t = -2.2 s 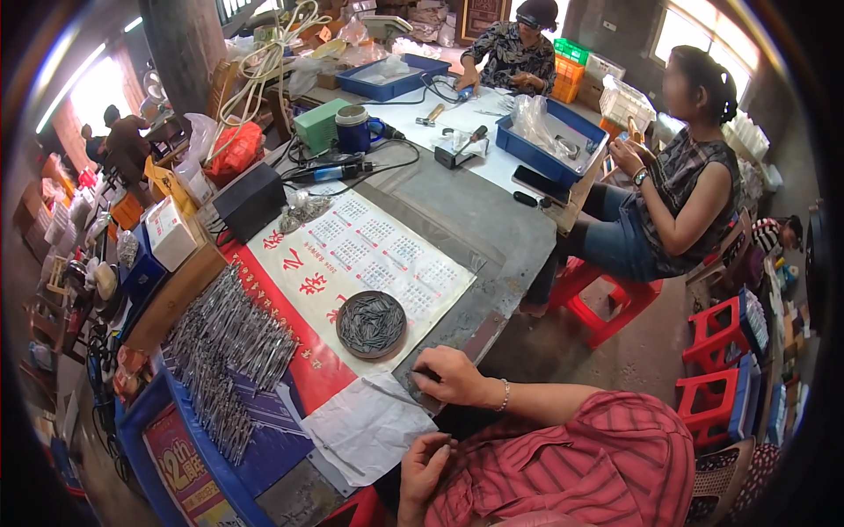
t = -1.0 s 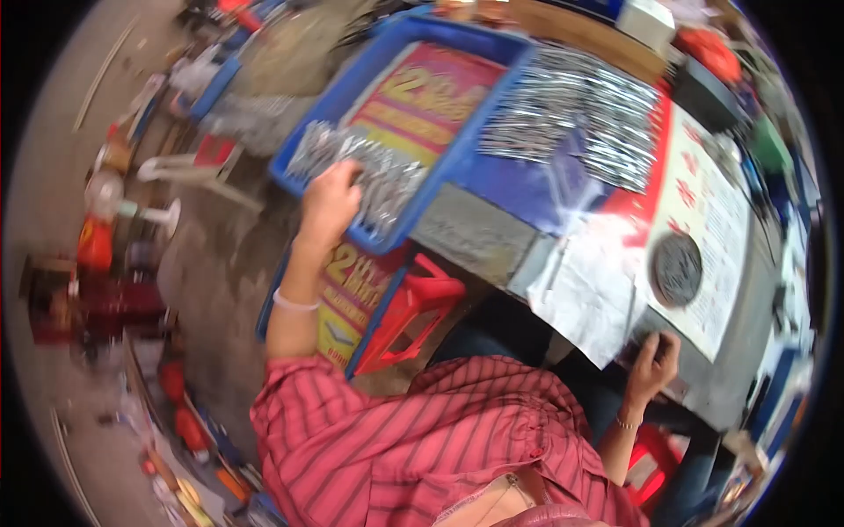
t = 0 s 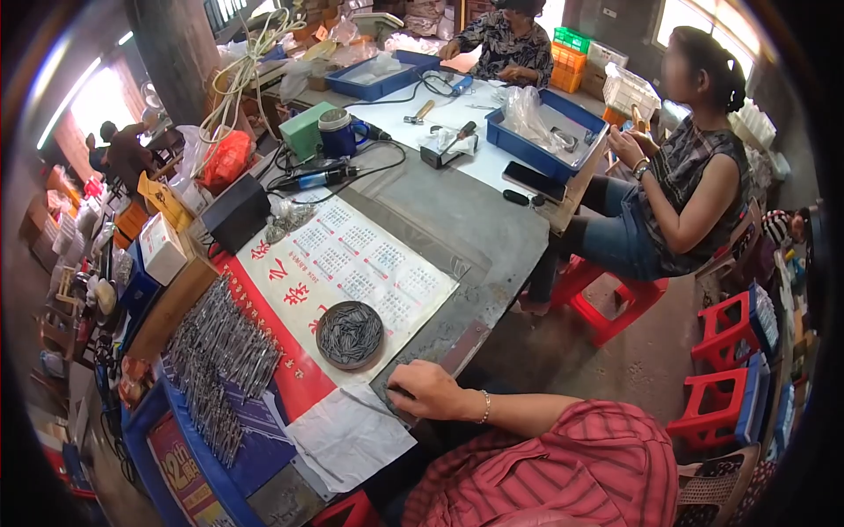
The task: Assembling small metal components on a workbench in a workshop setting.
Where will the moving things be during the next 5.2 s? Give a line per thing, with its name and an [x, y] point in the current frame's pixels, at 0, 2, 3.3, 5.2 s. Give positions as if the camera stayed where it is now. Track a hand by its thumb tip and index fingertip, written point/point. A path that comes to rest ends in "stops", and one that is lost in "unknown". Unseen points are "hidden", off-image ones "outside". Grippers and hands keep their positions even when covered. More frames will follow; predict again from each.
slim silver metal handle: hidden [337, 484] [345, 487] [387, 465]
left hand: outside [335, 490]/[333, 473] [342, 489]/[337, 483] [386, 470]/[384, 460]

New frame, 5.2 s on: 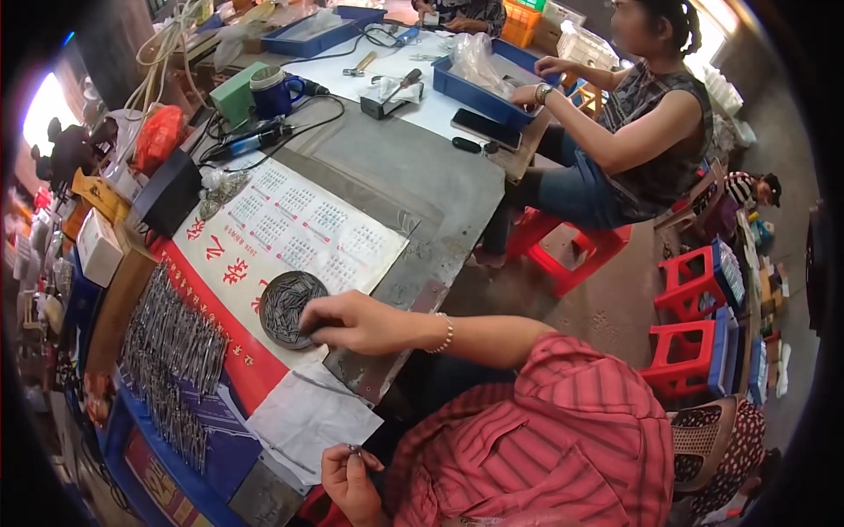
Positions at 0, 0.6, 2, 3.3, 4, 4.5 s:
slim silver metal handle: [355, 451] [371, 436] [354, 436] [345, 433] hidden hidden
left hand: [354, 456]/[351, 446] [369, 449]/[366, 438] [359, 443]/[347, 442] [353, 444]/[337, 438] [163, 427]/[157, 425] [167, 419]/[166, 412]
right hand: [321, 342]/[309, 332] [348, 402]/[350, 397] [353, 416]/[354, 414] [348, 408]/[351, 411] [375, 344]/[375, 343] [369, 354]/[371, 351]

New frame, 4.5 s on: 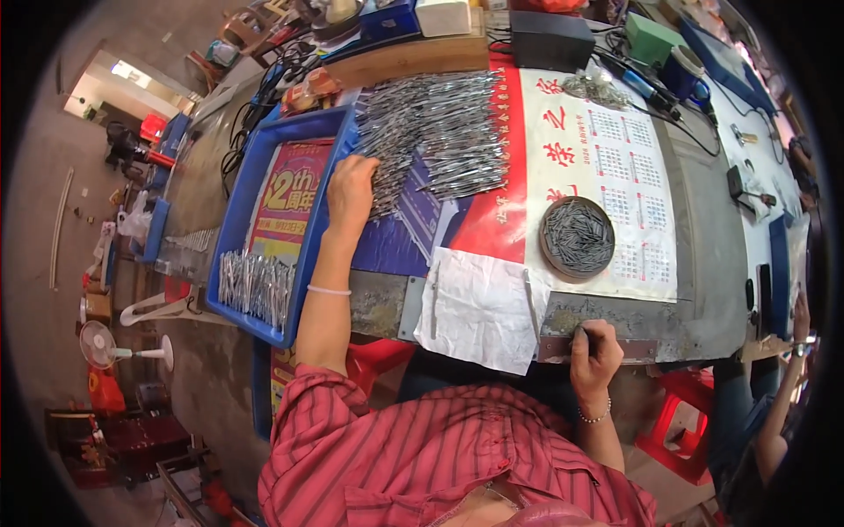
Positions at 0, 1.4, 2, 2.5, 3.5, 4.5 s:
left hand: [370, 168]/[376, 164] [393, 340]/[413, 329] [409, 345]/[436, 330] [419, 345]/[446, 330] [414, 352]/[439, 342] [243, 311]/[243, 299]
right hand: [579, 330]/[583, 331] [578, 249]/[581, 238] [577, 229]/[580, 227] [580, 229]/[583, 224] [592, 250]/[585, 249] [607, 268]/[604, 261]

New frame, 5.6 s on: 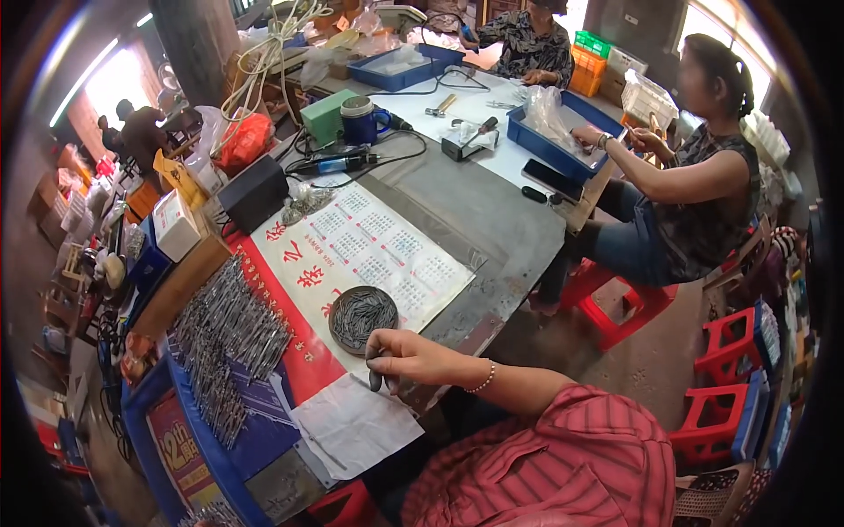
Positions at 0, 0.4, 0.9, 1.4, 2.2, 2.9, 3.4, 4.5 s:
slim silver metal handle: hidden hidden [355, 469] [397, 439] stops
small dark metal pin: hidden hidden hidden [406, 414] [402, 428] [396, 429] [397, 431] [405, 431]
left hand: outside/[201, 522] outside [361, 475]/[356, 464] [399, 447]/[397, 437] [400, 446]/[396, 436] [397, 448]/[392, 436] stops
right hand: [371, 362]/[372, 363] [366, 361]/[367, 361] [387, 377]/[384, 374] [414, 409]/[401, 403] [410, 422]/[397, 408] [403, 420]/[394, 407] [405, 426]/[398, 407] [406, 428]/[415, 421]

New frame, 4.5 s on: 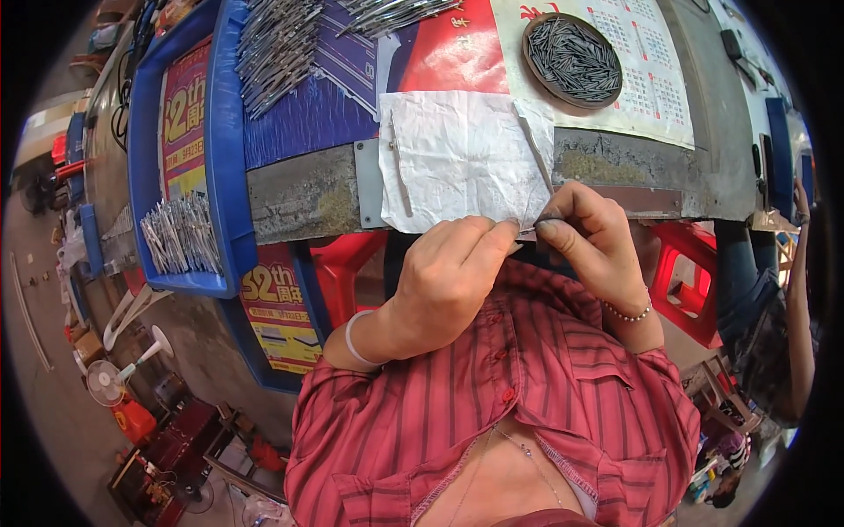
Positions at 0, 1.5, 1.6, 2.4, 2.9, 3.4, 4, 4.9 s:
left hand: [498, 248]/[510, 227] outside outside outside [273, 113]/[283, 100] [371, 209]/[377, 188] [405, 201]/[415, 178] [417, 227]/[427, 208]
right hand: [540, 229]/[553, 230] [607, 172]/[607, 172] [608, 171]/[608, 171] [597, 175]/[602, 173] [583, 168]/[590, 161] [579, 163]/[584, 148] stops

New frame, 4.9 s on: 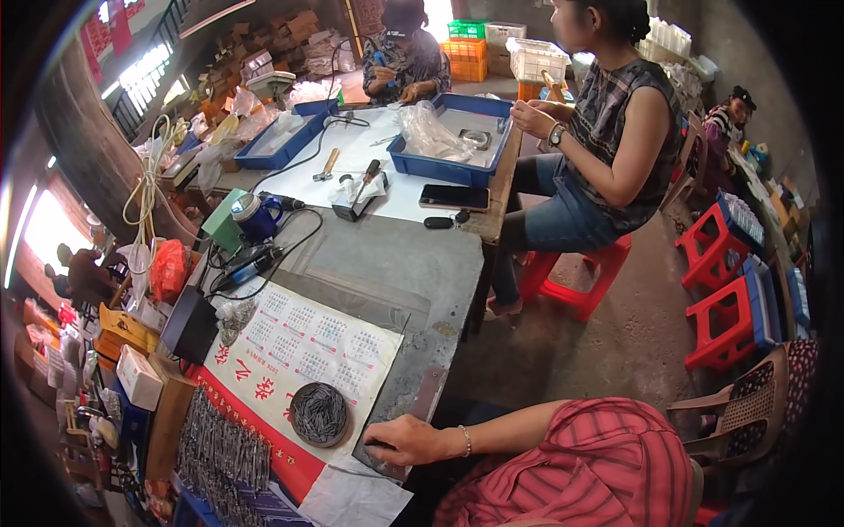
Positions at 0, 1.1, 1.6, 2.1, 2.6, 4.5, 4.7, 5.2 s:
left hand: outside [408, 521]/[406, 511] outside outside outside outside outside unknown
right hand: [376, 453]/[370, 441] [373, 457]/[369, 446] [375, 440]/[373, 429] [378, 437]/[377, 426] [371, 443]/[368, 434] [321, 411]/[317, 406] [321, 406]/[317, 402] [310, 402]/[305, 398]

